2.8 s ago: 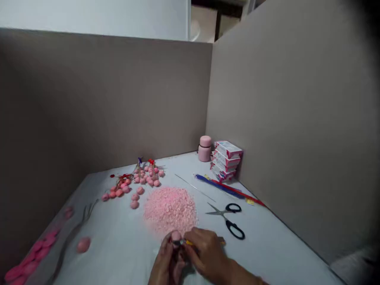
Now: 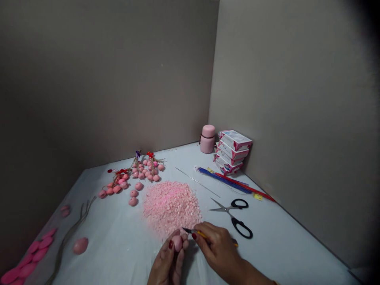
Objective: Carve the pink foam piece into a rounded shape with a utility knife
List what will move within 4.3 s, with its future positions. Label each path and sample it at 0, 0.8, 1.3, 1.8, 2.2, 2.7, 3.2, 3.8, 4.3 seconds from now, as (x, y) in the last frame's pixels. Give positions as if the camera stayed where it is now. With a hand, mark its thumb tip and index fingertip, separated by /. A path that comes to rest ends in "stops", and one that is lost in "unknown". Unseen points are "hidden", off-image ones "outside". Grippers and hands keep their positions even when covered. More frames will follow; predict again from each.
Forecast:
rounded pink foam piece: (177, 242) (179, 243) (183, 252) (178, 248) (183, 254) (179, 245) (177, 248) (178, 248) (181, 247)
yellow utility knife: (208, 237) (205, 249) (210, 237) (205, 251) (212, 235) (206, 249) (207, 248) (208, 249) (213, 237)
left hand: (178, 241)/(176, 234) (181, 246)/(178, 236) (184, 251)/(182, 243) (182, 248)/(181, 245) (185, 255)/(186, 251) (180, 248)/(182, 244) (181, 248)/(182, 251) (181, 245)/(179, 251) (182, 249)/(183, 245)
right hand: (195, 232)/(194, 242) (190, 250)/(188, 257) (196, 233)/(196, 244) (191, 252)/(193, 263) (198, 231)/(199, 243) (191, 251)/(193, 261) (193, 248)/(196, 259) (193, 251)/(196, 262) (199, 230)/(201, 244)

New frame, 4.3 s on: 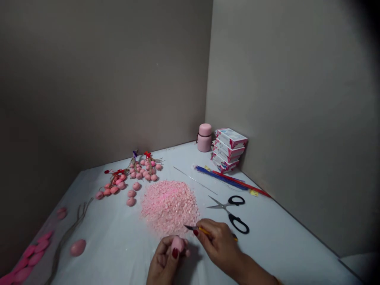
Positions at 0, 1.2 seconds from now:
right hand: (195, 227)/(198, 240) (192, 236)/(194, 247)

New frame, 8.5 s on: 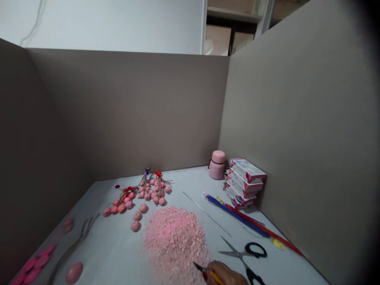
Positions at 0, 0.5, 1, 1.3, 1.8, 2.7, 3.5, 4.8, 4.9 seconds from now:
yellow utility knife: hidden (219, 278) (223, 280) outside outside outside outside outside outside

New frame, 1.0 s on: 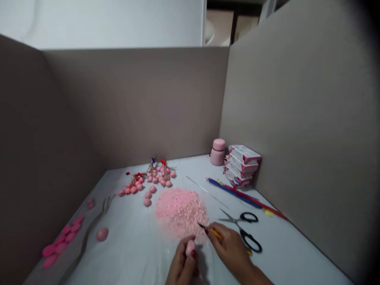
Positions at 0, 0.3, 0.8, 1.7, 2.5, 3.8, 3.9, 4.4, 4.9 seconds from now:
yellow utility knife: (221, 237) (219, 246) (215, 253) (217, 261) (217, 258) (217, 257) stops
left hand: (194, 251)/(197, 241) (198, 254)/(197, 249) (196, 250)/(197, 244) (195, 257)/(196, 251) (196, 254)/(196, 255) (198, 254)/(197, 252) (200, 257)/(198, 252) (199, 258)/(197, 250) (197, 256)/(196, 250)
right hand: (208, 230)/(211, 242) (205, 239)/(206, 248) (201, 253)/(200, 258) (201, 260)/(200, 266) (202, 255)/(203, 266) (204, 255)/(203, 263) (206, 247)/(206, 256) (203, 256)/(200, 260) (204, 253)/(204, 261)

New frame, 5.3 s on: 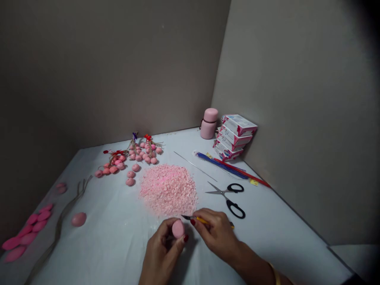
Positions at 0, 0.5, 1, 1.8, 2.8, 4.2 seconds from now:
yellow utility knife: (206, 222) (203, 226) (204, 227) (204, 227) (203, 230) (203, 232)
left hand: (186, 232)/(185, 227) (179, 227)/(178, 214) (177, 223)/(179, 218) (175, 223)/(178, 222) (177, 227)/(179, 221) (176, 229)/(179, 233)
right hand: (193, 218)/(191, 224) (189, 225)/(187, 231) (190, 227)/(188, 231) (190, 226)/(189, 230) (189, 232)/(186, 232) (187, 236)/(187, 238)

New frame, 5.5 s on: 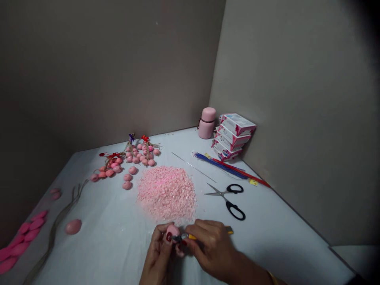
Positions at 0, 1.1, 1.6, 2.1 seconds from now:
rounded pink foam piece: (173, 232) (174, 234) (178, 241) (176, 234)
yellow utility knife: (202, 236) (202, 240) (205, 227) (201, 239)
left hand: (172, 233)/(175, 231) (172, 236)/(177, 239) (174, 238)/(179, 242) (173, 236)/(177, 236)
right hand: (186, 237)/(185, 239) (186, 242)/(183, 242) (191, 225)/(190, 231) (185, 241)/(184, 242)

